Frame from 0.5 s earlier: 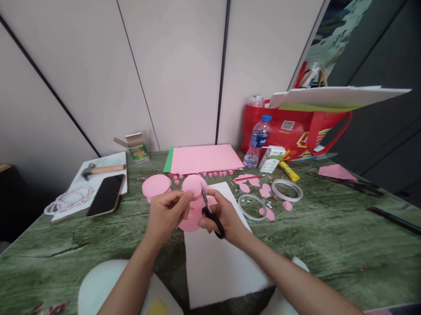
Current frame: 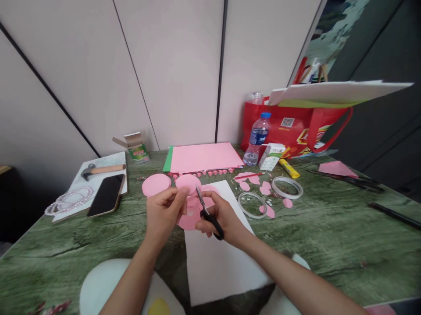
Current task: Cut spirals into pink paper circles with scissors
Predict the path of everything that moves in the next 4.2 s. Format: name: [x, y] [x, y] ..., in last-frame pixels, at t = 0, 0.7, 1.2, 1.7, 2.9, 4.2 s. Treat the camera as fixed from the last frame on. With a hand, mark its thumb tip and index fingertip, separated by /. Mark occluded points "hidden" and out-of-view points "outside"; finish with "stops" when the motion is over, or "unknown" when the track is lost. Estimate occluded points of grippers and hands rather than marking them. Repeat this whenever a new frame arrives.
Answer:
black-handled scissors: [206, 213] [209, 209] [211, 203] [210, 202] [214, 198] [209, 206]
pink paper circle with spiral cut: [189, 187] [193, 194] [191, 206] stops
pink paper circle: [156, 184] [156, 184] [156, 184] [156, 184] [155, 185] [183, 165]
small pink paper oval: hidden hidden [169, 199] [161, 223] [161, 223] hidden
left hand: [187, 189]/[184, 210] [193, 195]/[187, 215] [172, 201]/[165, 208] [154, 205]/[152, 203] [152, 186]/[154, 186] [193, 187]/[196, 197]
right hand: [193, 227]/[197, 200] [197, 215]/[201, 196] [205, 207]/[207, 198] [205, 208]/[206, 198] [202, 205]/[207, 195] [196, 219]/[199, 207]

